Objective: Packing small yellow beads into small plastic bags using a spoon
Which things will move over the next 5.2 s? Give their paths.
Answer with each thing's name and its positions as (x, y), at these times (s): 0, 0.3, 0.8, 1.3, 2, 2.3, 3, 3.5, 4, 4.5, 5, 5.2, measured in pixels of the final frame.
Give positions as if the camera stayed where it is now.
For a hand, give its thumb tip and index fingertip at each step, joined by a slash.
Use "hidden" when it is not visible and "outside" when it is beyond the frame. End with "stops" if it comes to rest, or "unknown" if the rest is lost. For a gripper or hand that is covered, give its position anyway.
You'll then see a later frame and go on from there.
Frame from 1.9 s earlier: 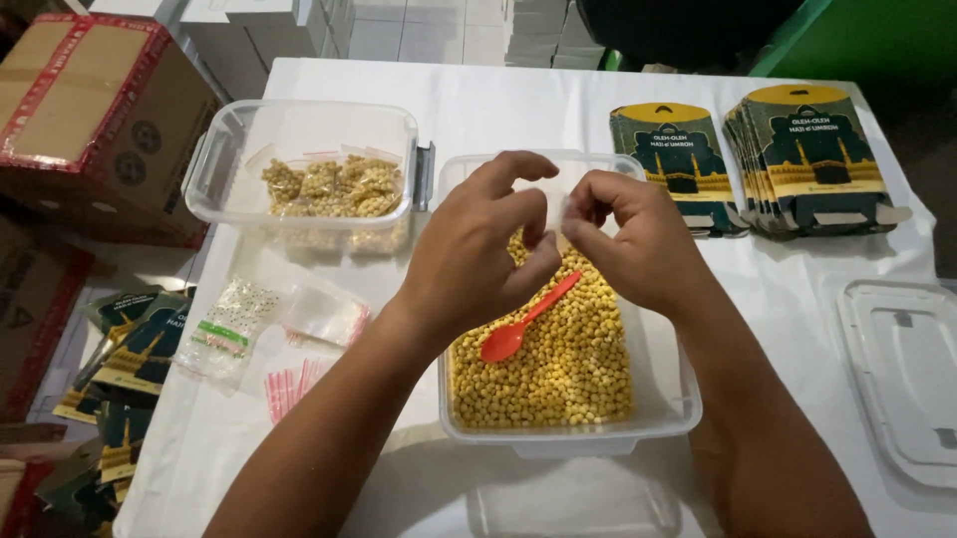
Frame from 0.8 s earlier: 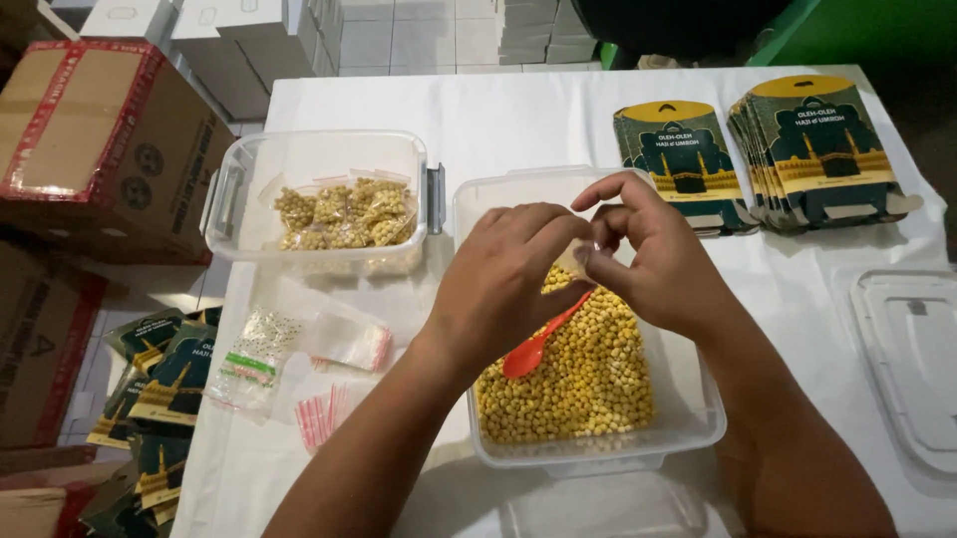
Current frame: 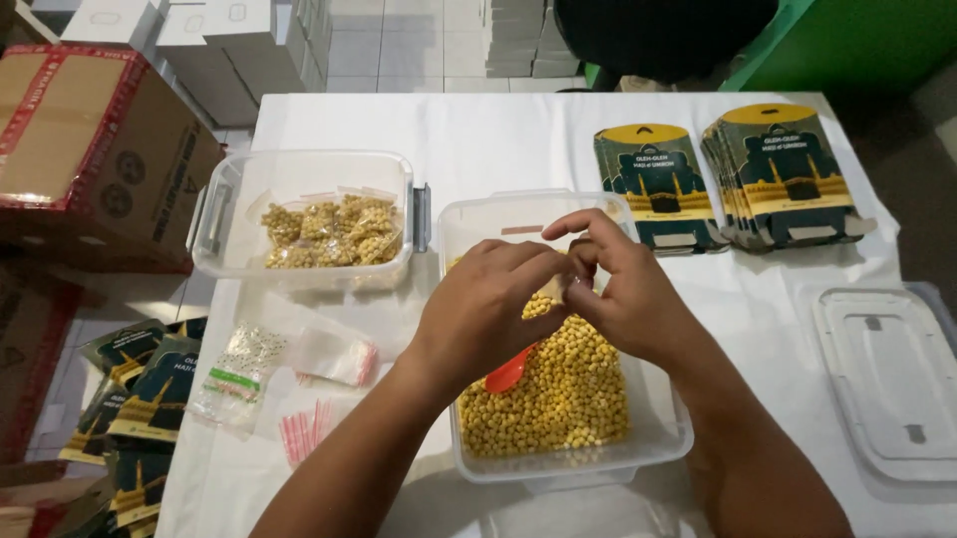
red plastic spoon: (525, 356) (525, 356) (525, 356) (519, 376) (523, 355) (579, 323) (627, 253) (624, 244) (542, 336) (540, 356) (607, 313) (616, 306)
small clear zip bag: (565, 284) (558, 291) (528, 257) (528, 254) (525, 257) (524, 265) (534, 283) (526, 276) (522, 244) (523, 247) (537, 270) (536, 287)
left hand: (561, 313)/(572, 271) (564, 312)/(574, 272) (547, 269)/(535, 221) (548, 272)/(536, 225) (544, 278)/(533, 232) (547, 280)/(536, 243) (563, 302)/(549, 257) (557, 285)/(542, 246) (538, 258)/(518, 222) (544, 268)/(523, 225) (554, 290)/(544, 252) (556, 307)/(546, 266)
right hand: (560, 276)/(545, 240) (559, 282)/(549, 237) (562, 300)/(550, 310) (526, 333)/(533, 321) (534, 351)/(551, 349) (597, 310)/(605, 325) (643, 245)/(672, 252) (647, 241)/(686, 250) (561, 319)/(554, 329) (548, 347)/(556, 347) (623, 307)/(635, 318) (635, 296)/(651, 304)

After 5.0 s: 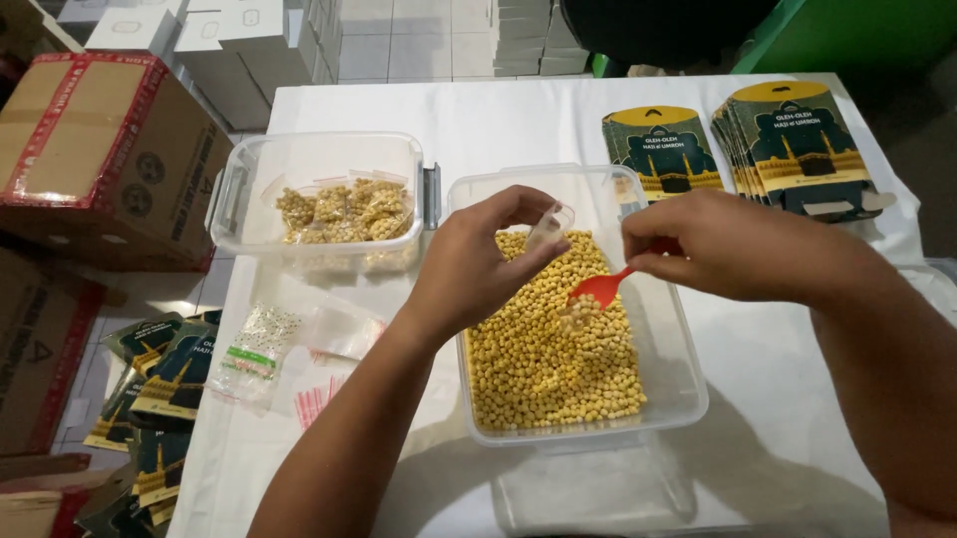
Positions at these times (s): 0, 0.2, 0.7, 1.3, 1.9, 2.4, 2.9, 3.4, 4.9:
red plastic spoon: (619, 276) (628, 268) (630, 222) (637, 186) (557, 354) (643, 245) (639, 216) (637, 217) (655, 232)
small clear zip bag: (547, 230) (547, 249) (546, 254) (542, 237) (538, 213) (540, 248) (541, 251) (541, 249) (544, 239)
left hand: (565, 248)/(555, 214) (568, 267)/(557, 228) (571, 275)/(553, 235) (562, 251)/(545, 211) (552, 233)/(536, 203) (569, 259)/(552, 229) (572, 269)/(551, 229) (570, 265)/(553, 227) (569, 253)/(549, 219)
right hand: (635, 270)/(647, 281) (647, 259)/(663, 266) (651, 210)/(655, 211) (676, 183)/(690, 195) (573, 347)/(575, 351) (661, 241)/(663, 245) (660, 209)/(665, 216) (655, 214)/(670, 221) (678, 234)/(675, 228)

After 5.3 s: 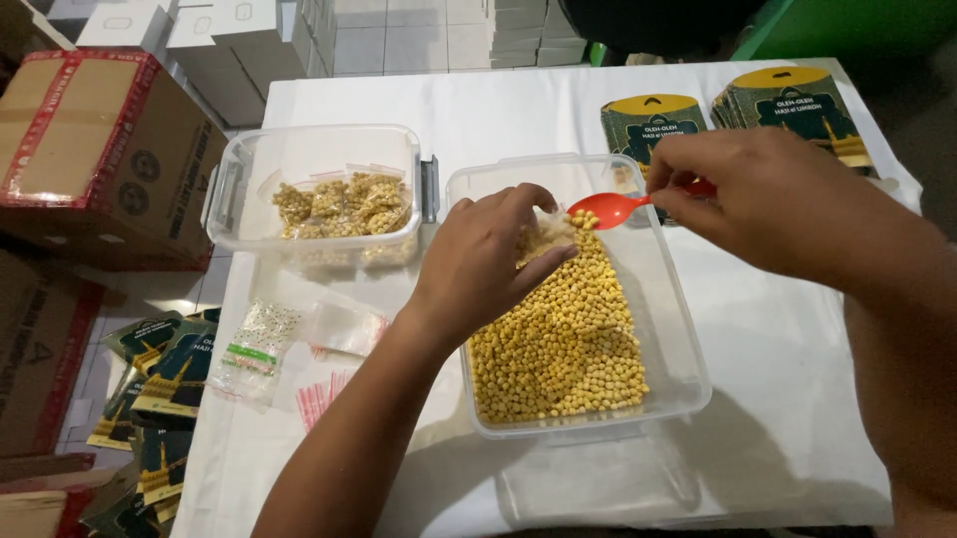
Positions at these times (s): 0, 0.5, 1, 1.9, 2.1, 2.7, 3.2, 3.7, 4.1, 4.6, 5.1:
red plastic spoon: (640, 202) (651, 193) (643, 201) (566, 371) (555, 329) (625, 263) (626, 187) (542, 302) stops
small clear zip bag: (546, 235) (541, 231) (544, 238) (539, 216) (539, 219) (541, 225) (541, 225) (539, 225) (544, 215) (556, 219) (554, 216)
left hand: (575, 250)/(550, 214) (568, 240)/(545, 211) (574, 251)/(551, 217) (560, 233)/(541, 196) (559, 234)/(542, 196) (569, 238)/(545, 208) (568, 239)/(542, 202) (575, 240)/(533, 211) (557, 213)/(540, 193) (542, 199)/(543, 199) (534, 197)/(537, 199)
right hand: (659, 199)/(665, 201) (675, 192)/(684, 192) (662, 195)/(673, 199) (573, 353)/(570, 349) (563, 331)/(569, 333) (652, 262)/(650, 265) (655, 181)/(688, 203) (596, 225)/(582, 226) (569, 191)/(569, 194) (569, 198)/(566, 200) (579, 188)/(573, 191)

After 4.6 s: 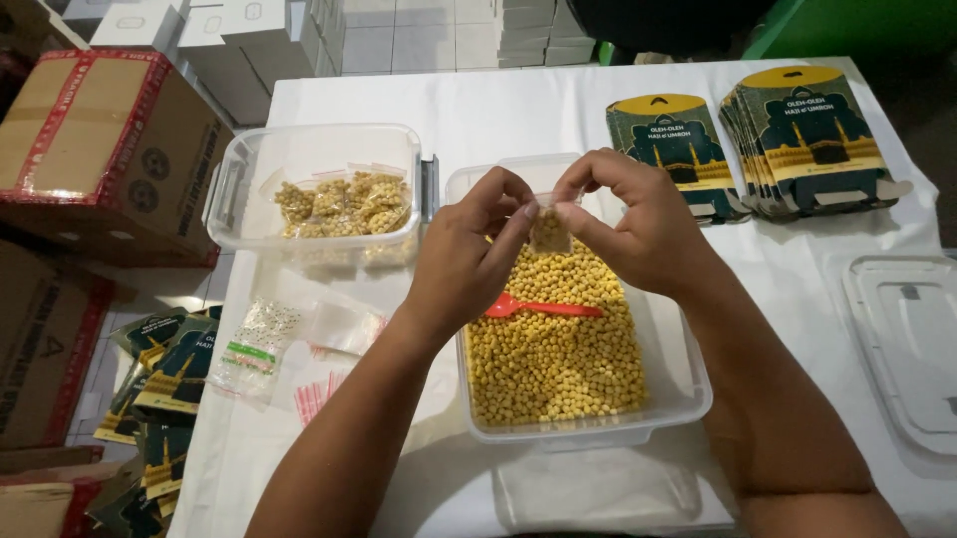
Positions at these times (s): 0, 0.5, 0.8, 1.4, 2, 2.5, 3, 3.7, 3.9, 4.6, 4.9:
small clear zip bag: (549, 226) (547, 223) (551, 237) (540, 212) (345, 163) hidden hidden hidden hidden hidden hidden
small clear zip bag: hidden hidden hidden hidden hidden hidden hidden (344, 412) (359, 351) (550, 176) (548, 195)
left hand: (533, 206)/(535, 206) (525, 203)/(528, 205) (539, 218)/(537, 220) (544, 239)/(530, 195) (344, 187)/(330, 138) (364, 214)/(337, 246) (366, 425)/(361, 399) (357, 418)/(348, 413) (374, 332)/(365, 330) (545, 181)/(541, 122) (541, 195)/(557, 140)
right hand: (561, 204)/(559, 206) (572, 194)/(567, 197) (555, 212)/(551, 212) (571, 190)/(569, 193) (552, 211)/(558, 210) (546, 220)/(552, 220) (544, 230)/(553, 227) (540, 242)/(547, 237) (541, 239)/(549, 234) (558, 193)/(560, 182) (563, 210)/(562, 209)

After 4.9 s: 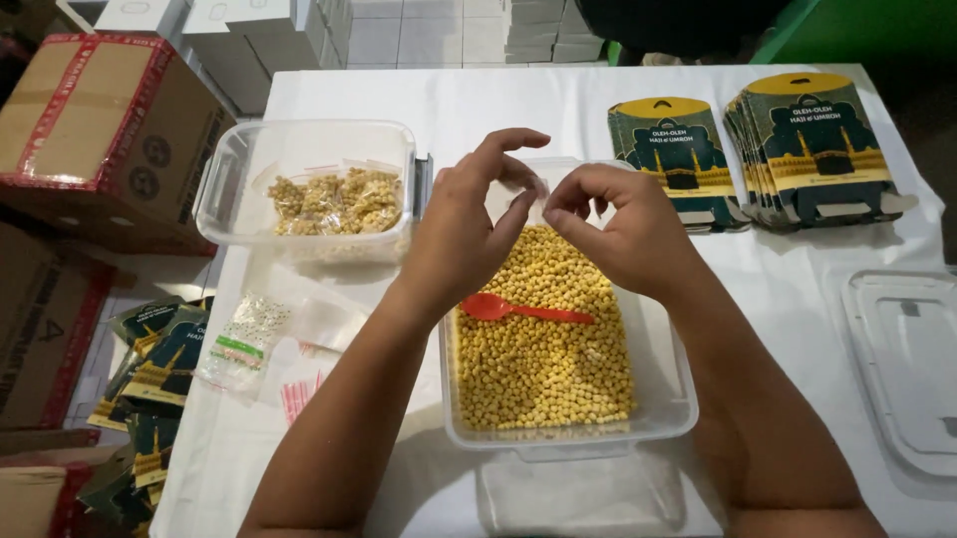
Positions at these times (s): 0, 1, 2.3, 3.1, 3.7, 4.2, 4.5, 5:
red plastic spoon: (525, 311) (525, 311) (525, 311) (525, 311) (525, 311) (527, 311) (515, 322) (544, 382)
small clear zip bag: (534, 200) (544, 199) (551, 225) (557, 209) (567, 223) (533, 202) (528, 207) (526, 210)
left hand: (527, 201)/(543, 146) (539, 201)/(544, 211) (549, 226)/(542, 227) (561, 234)/(563, 186) (567, 239)/(566, 212) (548, 218)/(538, 186) (544, 222)/(535, 188) (545, 226)/(538, 189)
right hand: (550, 215)/(549, 215) (553, 206)/(552, 219) (547, 214)/(567, 224) (553, 207)/(560, 202) (550, 219)/(565, 215) (549, 312)/(555, 295) (542, 326)/(541, 320) (558, 360)/(554, 374)

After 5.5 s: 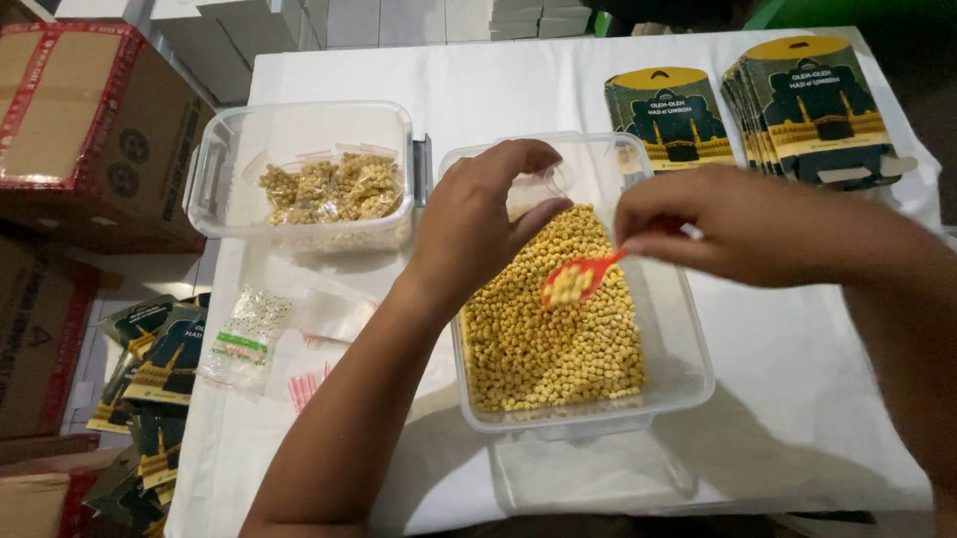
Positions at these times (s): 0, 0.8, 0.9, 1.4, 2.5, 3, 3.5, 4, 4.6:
red plastic spoon: (609, 262) (672, 177) (674, 177) (652, 211) (662, 210) (672, 167) (693, 151) (576, 354) (638, 252)
small clear zip bag: (538, 191) (554, 214) (555, 214) (544, 194) (547, 189) (556, 204) (553, 187) (553, 166) (546, 190)
left hand: (571, 209)/(553, 161) (588, 235)/(574, 185) (589, 236)/(574, 185) (578, 210)/(560, 166) (578, 209)/(561, 163) (593, 229)/(571, 173) (584, 204)/(565, 161) (572, 185)/(548, 145) (583, 208)/(562, 164)
right hand: (629, 252)/(633, 260) (701, 163)/(711, 170) (705, 161)/(717, 168) (670, 203)/(671, 221) (681, 210)/(674, 210) (693, 163)/(719, 169) (714, 152)/(731, 172) (603, 337)/(598, 350) (658, 244)/(648, 247)

